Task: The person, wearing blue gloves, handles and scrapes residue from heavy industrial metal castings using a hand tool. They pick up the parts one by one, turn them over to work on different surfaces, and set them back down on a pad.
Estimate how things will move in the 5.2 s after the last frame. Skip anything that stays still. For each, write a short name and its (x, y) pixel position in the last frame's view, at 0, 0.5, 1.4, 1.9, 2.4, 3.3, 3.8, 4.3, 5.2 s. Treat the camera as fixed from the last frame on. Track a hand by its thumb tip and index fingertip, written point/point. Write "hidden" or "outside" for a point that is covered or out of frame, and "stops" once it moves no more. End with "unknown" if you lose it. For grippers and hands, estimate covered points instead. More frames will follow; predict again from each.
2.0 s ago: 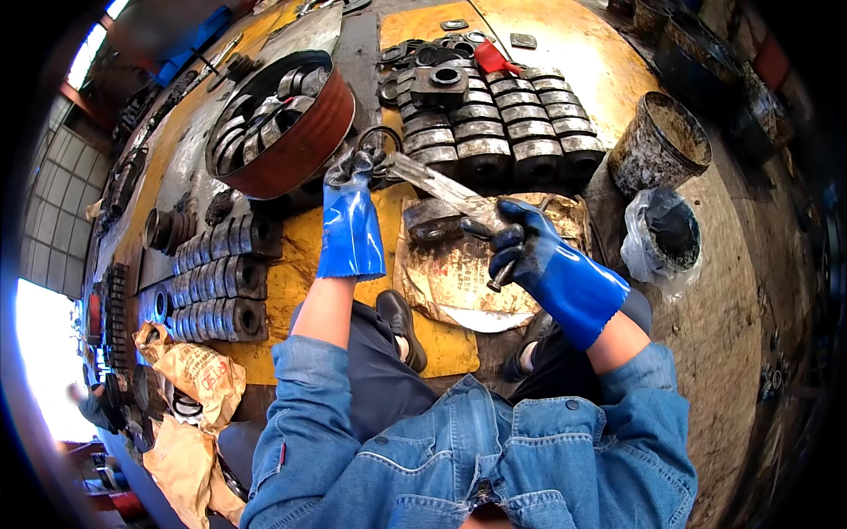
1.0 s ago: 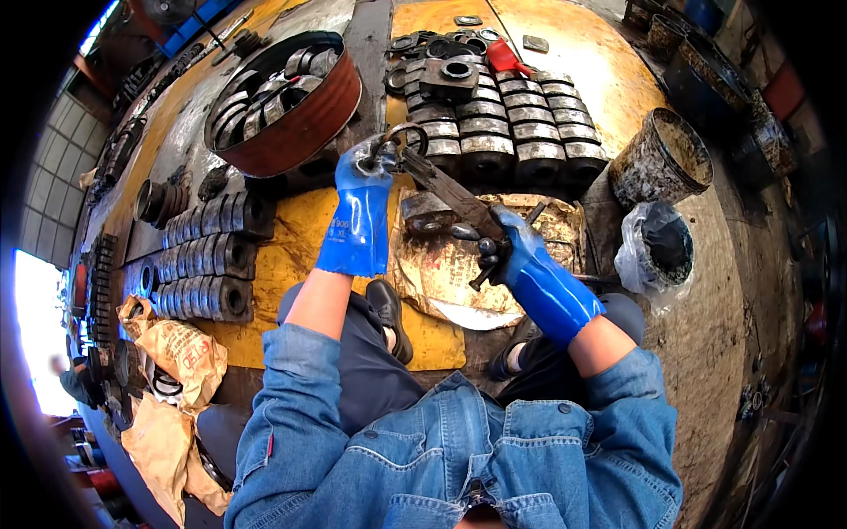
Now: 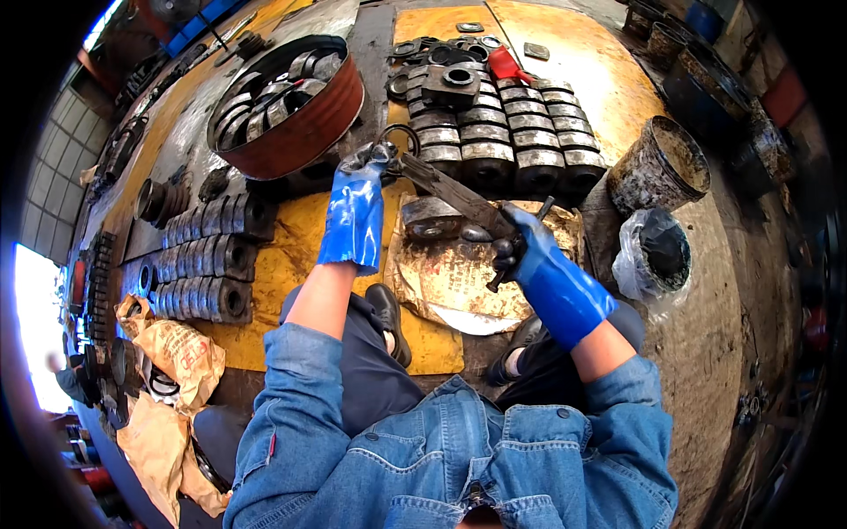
flat metal scraper with T-handle: (461, 198) (668, 234) (667, 243) (491, 209) (545, 202) (566, 190) (520, 206) (509, 239) (489, 199)
thin dark metal rings: (397, 147) (413, 174) (423, 177) (428, 185) (444, 209) hidden hidden hidden hidden
left hand: (388, 150)/(391, 145) (402, 173)/(402, 167) (403, 170)/(404, 163) (430, 184)/(439, 167) (446, 208)/(459, 193) (420, 192)/(418, 187) (396, 203)/(395, 202) (404, 227)/(400, 199) (408, 193)/(405, 185)
right hand: (508, 203)/(497, 207) (666, 239)/(661, 241) (668, 262)/(666, 251) (533, 227)/(531, 239) (591, 231)/(552, 238) (593, 196)/(575, 200) (541, 202)/(534, 204) (529, 236)/(521, 243) (505, 209)/(504, 209)

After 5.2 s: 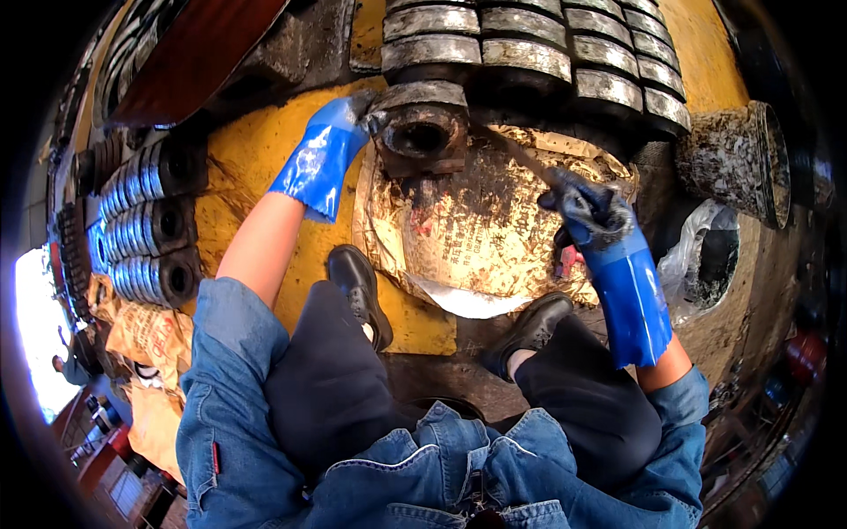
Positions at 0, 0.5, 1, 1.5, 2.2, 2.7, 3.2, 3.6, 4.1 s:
flat metal scraper with T-handle: (527, 160) (488, 141) (421, 126) (405, 128) (385, 158) (413, 196) (415, 181) (370, 223) (416, 208)
right hand: (556, 194)/(548, 180) (529, 183)/(518, 154) (470, 157)/(463, 133) (465, 158)/(446, 135) (429, 188)/(409, 162) (470, 233)/(443, 216) (452, 230)/(447, 214) (412, 201)/(395, 195) (436, 254)/(430, 224)

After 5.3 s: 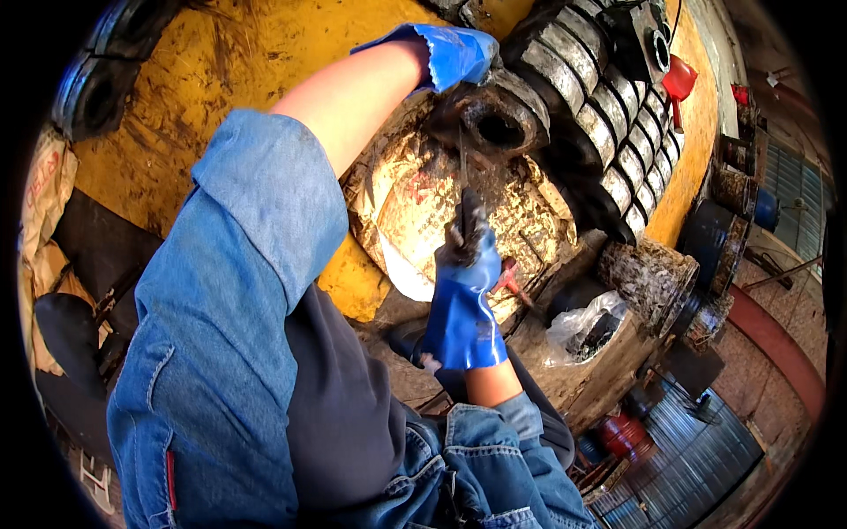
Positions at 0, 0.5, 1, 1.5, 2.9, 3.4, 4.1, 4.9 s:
flat metal scraper with T-handle: (464, 175) (517, 218) (557, 194) (537, 194) (476, 101) (517, 135) (547, 181) (529, 167)
greasy metal casting with round bore: (491, 120) (488, 117) (485, 115) (487, 115) (468, 146) (487, 170) (457, 151) (469, 157)
left hand: (485, 72)/(491, 73) (474, 73)/(490, 63) (469, 71)/(490, 64) (477, 76)/(495, 59) (455, 176)/(453, 180) (449, 188)/(455, 190) (443, 127)/(439, 115) (501, 172)/(499, 181)
right hand: (454, 226)/(472, 211) (537, 245)/(526, 234) (580, 224)/(576, 205) (551, 234)/(550, 211) (508, 120)/(494, 113) (521, 170)/(520, 159) (553, 211)/(546, 201) (573, 279)/(573, 278)

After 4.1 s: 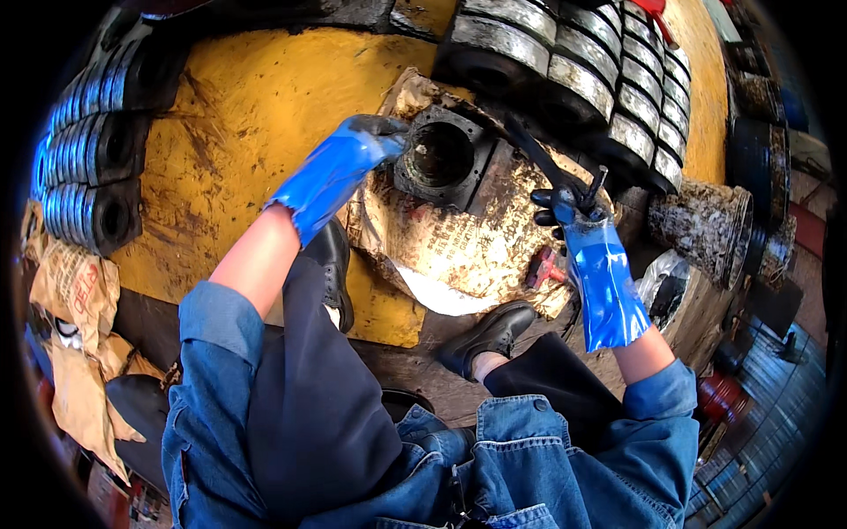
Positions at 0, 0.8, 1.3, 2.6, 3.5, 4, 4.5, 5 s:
flat metal scraper with T-handle: (540, 157) (507, 151) (411, 134) (434, 119) (449, 116) (454, 117) stops
thin bent metal rod: (569, 227) (569, 227) (569, 227) (593, 234) (492, 195) (477, 189) (474, 185) (512, 195)
left hand: (411, 141)/(408, 130) (472, 170)/(482, 178) (375, 155)/(372, 157) (394, 116)/(399, 121) (448, 107)/(422, 93) (456, 110)/(426, 98) stops
right hand: (556, 188)/(549, 180) (616, 254)/(616, 251) (571, 261)/(580, 264) (591, 251)/(592, 249) (507, 205)/(498, 209) (497, 203)/(485, 207) (489, 211)/(478, 213) (527, 231)/(522, 230)

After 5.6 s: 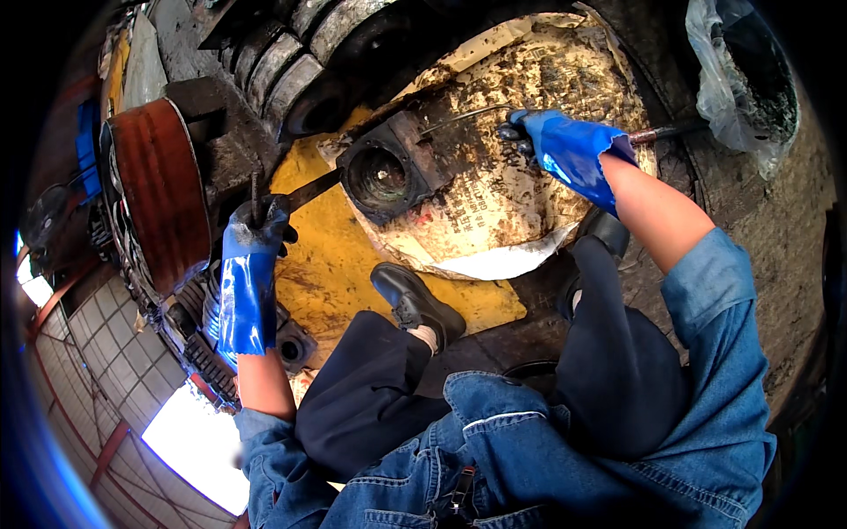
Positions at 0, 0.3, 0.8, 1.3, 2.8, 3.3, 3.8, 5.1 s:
flat metal scraper with T-handle: (310, 190) (312, 189) (320, 182) (309, 194) (310, 196) (322, 190) (367, 119) (464, 178)
thin bent metal rod: (467, 115) (439, 123) (441, 125) (431, 131) (444, 123) (567, 80) stops
left hand: (283, 201)/(283, 204) (287, 199)/(286, 200) (293, 203)/(288, 203) (286, 208)/(282, 207) (294, 202)/(290, 202) (308, 210)/(303, 206) (347, 182)/(345, 140) (352, 199)/(358, 201)
right hand: (518, 132)/(512, 131) (461, 138)/(460, 144) (455, 152)/(457, 153) (471, 151)/(467, 156) (493, 141)/(497, 147) (602, 105)/(593, 94) (494, 77)/(478, 89) (494, 216)/(491, 205)

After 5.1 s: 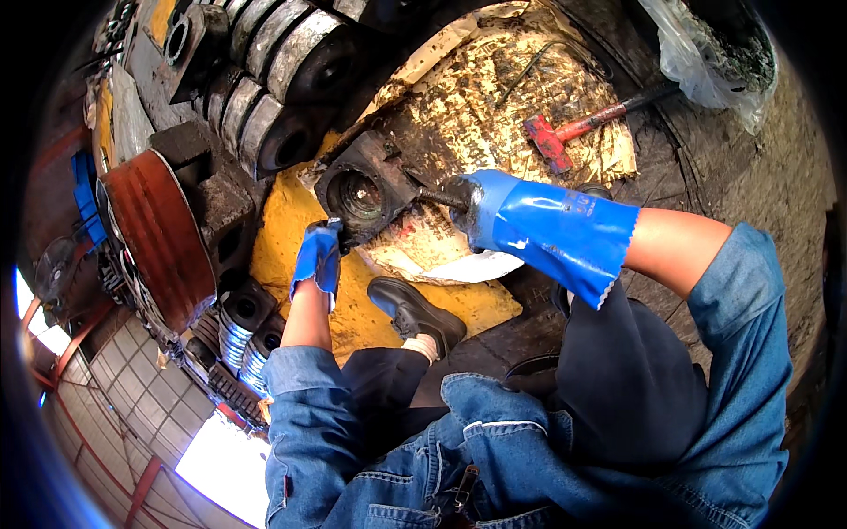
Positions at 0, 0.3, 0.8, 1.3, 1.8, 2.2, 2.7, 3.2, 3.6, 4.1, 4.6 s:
flat metal scraper with T-handle: (430, 188) (434, 175) (418, 167) (413, 155) (413, 155) (399, 143) (391, 171) (409, 175) (437, 141) (560, 6) (746, 118)
right hand: (465, 221)/(461, 210) (453, 203)/(453, 202) (439, 196)/(438, 188) (448, 188)/(442, 177) (439, 166)/(442, 157) (419, 150)/(406, 139) (425, 189)/(429, 178) (441, 203)/(423, 178) (443, 147)/(434, 130) (655, 51)/(621, 41) (762, 181)/(744, 162)

